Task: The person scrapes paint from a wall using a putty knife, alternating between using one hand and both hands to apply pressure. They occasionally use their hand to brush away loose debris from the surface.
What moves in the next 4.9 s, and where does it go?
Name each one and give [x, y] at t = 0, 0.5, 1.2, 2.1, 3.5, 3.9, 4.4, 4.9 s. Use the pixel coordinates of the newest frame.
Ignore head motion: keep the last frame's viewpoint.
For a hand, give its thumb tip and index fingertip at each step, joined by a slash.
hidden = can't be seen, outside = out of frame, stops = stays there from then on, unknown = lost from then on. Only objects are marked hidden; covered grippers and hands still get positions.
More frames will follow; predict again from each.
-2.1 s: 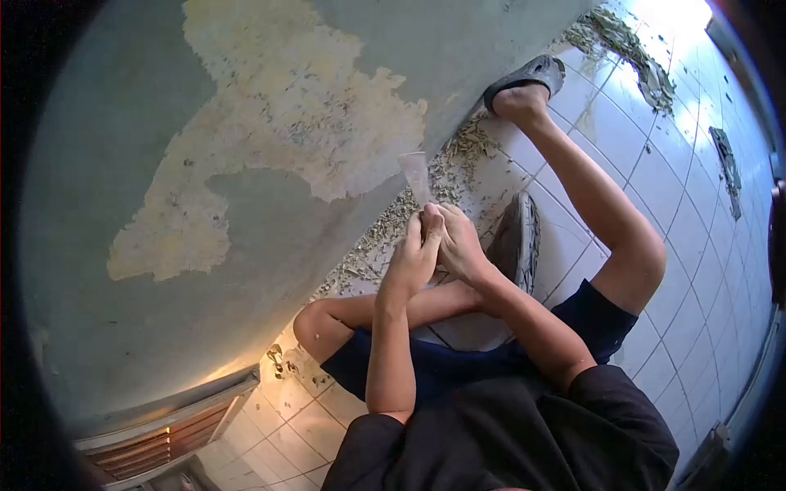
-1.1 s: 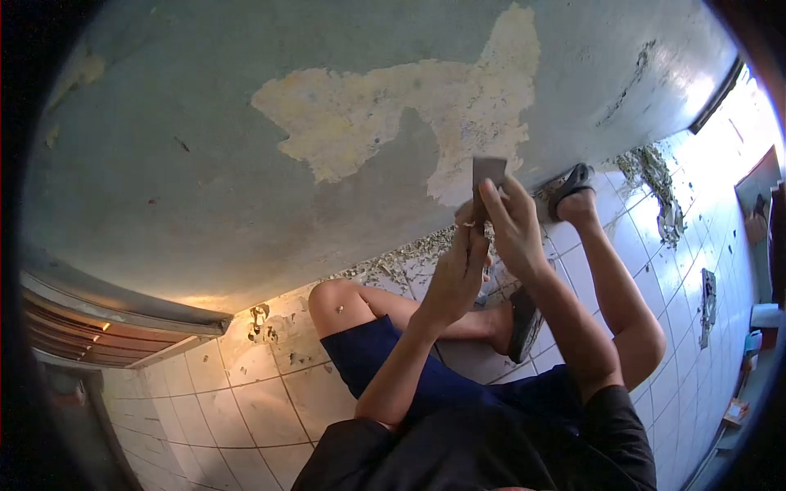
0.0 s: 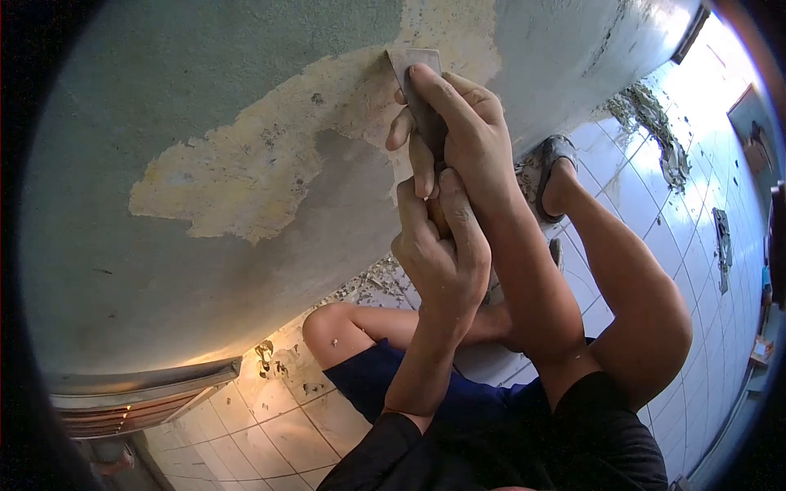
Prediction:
putty knife with wooden handle: [431, 135] [439, 103] [443, 118] [442, 127] [430, 112] [435, 67] [432, 84] [428, 94]
left hand: [446, 179]/[443, 181] [460, 133]/[448, 146] [462, 154]/[455, 165] [463, 154]/[454, 161] [454, 147]/[445, 156] [458, 105]/[446, 117] [461, 118]/[451, 131] [448, 130]/[443, 141]
right hand: [431, 64]/[403, 102] [438, 24]/[410, 62] [434, 46]/[411, 83] [429, 57]/[409, 102] [422, 39]/[404, 97] outside/[395, 42] [425, 3]/[401, 67] [420, 15]/[399, 79]

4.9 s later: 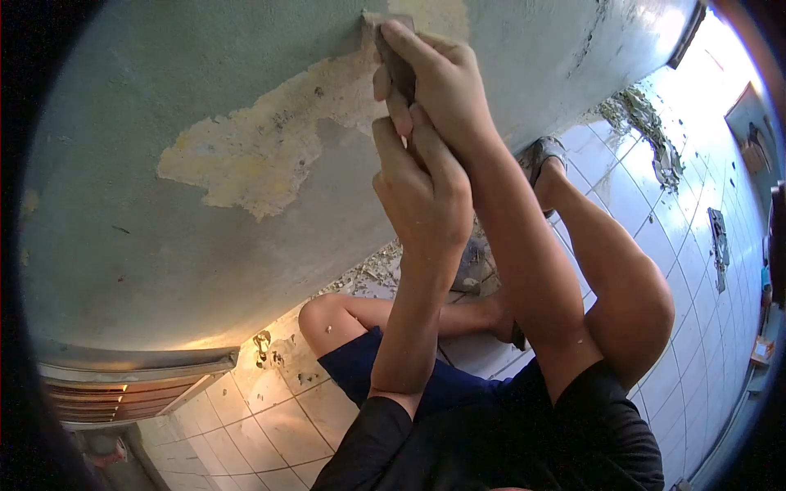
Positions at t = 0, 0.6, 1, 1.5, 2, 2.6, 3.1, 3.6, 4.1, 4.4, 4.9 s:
putty knife with wooden handle: [404, 86] [394, 117] [393, 100] [392, 109] [382, 121] [375, 95] [380, 126] [380, 104] [377, 104] [381, 63] [372, 36]
left hand: [418, 111]/[420, 125] [411, 142]/[410, 152] [409, 125]/[411, 133] [410, 136]/[410, 145] [402, 145]/[403, 151] [400, 110]/[397, 113] [396, 150]/[398, 153] [397, 131]/[403, 137] [393, 126]/[398, 131] [404, 88]/[401, 103] [395, 65]/[400, 83]
right hand: [397, 25]/[381, 75] [380, 56]/[370, 92] [380, 39]/[370, 87] [376, 49]/[367, 98] [369, 66]/[362, 111] [362, 31]/[356, 70] [368, 76]/[361, 118] [365, 48]/[361, 96] [361, 45]/[356, 88] outside/[356, 45] outside/[348, 31]

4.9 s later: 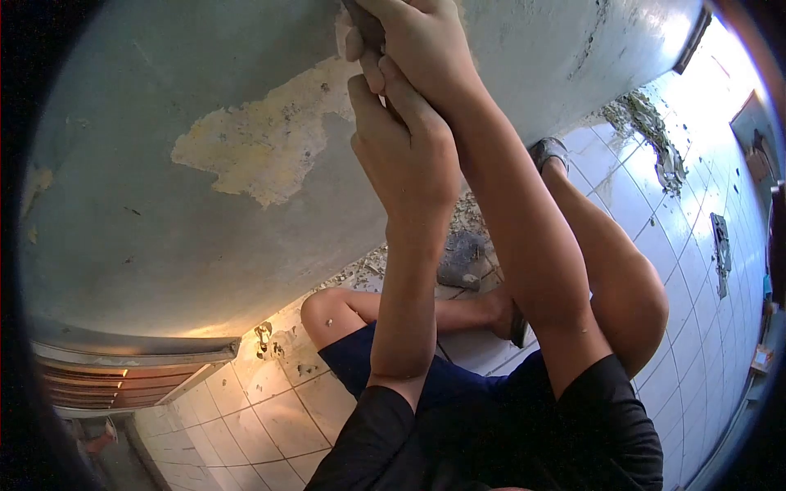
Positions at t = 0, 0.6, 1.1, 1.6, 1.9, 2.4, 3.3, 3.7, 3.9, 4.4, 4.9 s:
putty knife with wooden handle: [373, 37] [378, 57] [372, 59] [372, 93] [368, 77] [366, 99] [377, 121] [356, 76] [364, 121] [333, 47] [334, 69]
left hand: [393, 63]/[398, 80] [402, 76]/[404, 90] [386, 82]/[400, 91] [392, 111]/[399, 117] [387, 99]/[400, 110] [379, 117]/[392, 124] [393, 142]/[396, 141] [373, 103]/[388, 108] [377, 143]/[390, 144] [351, 66]/[370, 78] [353, 97]/[373, 110]
right hand: outside/[351, 32] [365, 2]/[356, 48] [356, 4]/[352, 50] [354, 43]/[354, 87] [350, 24]/[349, 66] [343, 38]/[346, 81] [357, 69]/[362, 110] [337, 29]/[339, 77] [339, 66]/[345, 107] outside/[316, 33] [314, 15]/[316, 60]

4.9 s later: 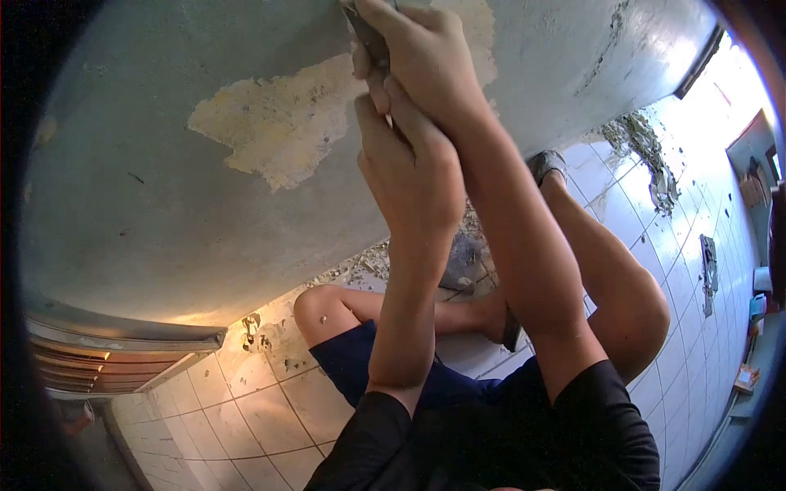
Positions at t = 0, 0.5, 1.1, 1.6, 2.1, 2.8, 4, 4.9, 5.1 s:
putty knife with wooden handle: [378, 55] [369, 59] [374, 86] [382, 85] [371, 24] [358, 25] [393, 107] [404, 140] [395, 134]
left hand: [399, 84]/[408, 101] [386, 88]/[393, 97] [383, 104]/[401, 116] [402, 101]/[402, 114] [393, 54]/[398, 81] [378, 52]/[394, 77] [430, 135]/[411, 130] [365, 71]/[393, 85] [367, 76]/[391, 93]
right hand: outside/[359, 44] outside/[362, 56] [359, 31]/[354, 69] [364, 29]/[361, 70] outside/[348, 27] outside/[331, 19] [374, 57]/[373, 97] [428, 169]/[408, 165] [422, 168]/[396, 185]

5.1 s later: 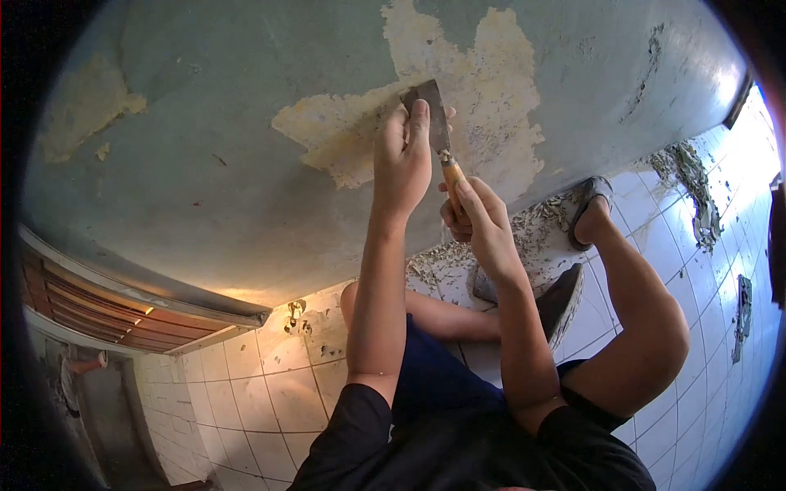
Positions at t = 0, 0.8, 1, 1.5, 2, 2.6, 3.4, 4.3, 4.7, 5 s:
left hand: [421, 100]/[442, 115] [421, 101]/[437, 112] [422, 101]/[437, 114] [420, 92]/[435, 108] [424, 96]/[438, 107] [415, 85]/[430, 89] [415, 90]/[430, 96] [418, 95]/[435, 101] [431, 95]/[447, 105] [428, 91]/[444, 102]
right hand: [464, 180]/[442, 194] [450, 188]/[424, 190] [451, 189]/[426, 195] [454, 181]/[433, 187] [456, 182]/[434, 190] [454, 174]/[434, 185] [455, 176]/[437, 192] [457, 182]/[440, 200] [461, 184]/[445, 205] [460, 179]/[448, 200]

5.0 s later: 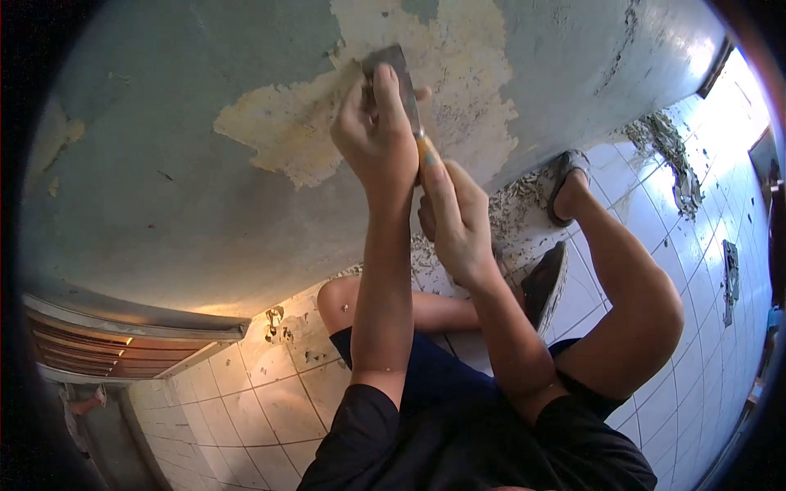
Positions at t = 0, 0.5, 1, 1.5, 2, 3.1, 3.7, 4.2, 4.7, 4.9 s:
putty knife with wooden handle: [416, 129] [400, 122] [408, 125] [409, 122] [397, 111] [397, 93] [402, 128] [391, 156] [393, 140] [394, 139]
left hand: [386, 69]/[406, 80] [365, 61]/[387, 73] [367, 62]/[392, 81] [370, 56]/[397, 80] [356, 48]/[382, 78] [362, 30]/[386, 40] [368, 67]/[390, 75] [361, 104]/[383, 122] [355, 82]/[381, 105] [355, 80]/[379, 103]
right hand: [430, 166]/[419, 191] [419, 167]/[408, 190] [424, 157]/[409, 181] [430, 156]/[415, 180] [415, 149]/[407, 177] [424, 131]/[404, 160] [420, 165]/[407, 189] [411, 191]/[397, 185] [416, 177]/[407, 141] [414, 178]/[408, 143]

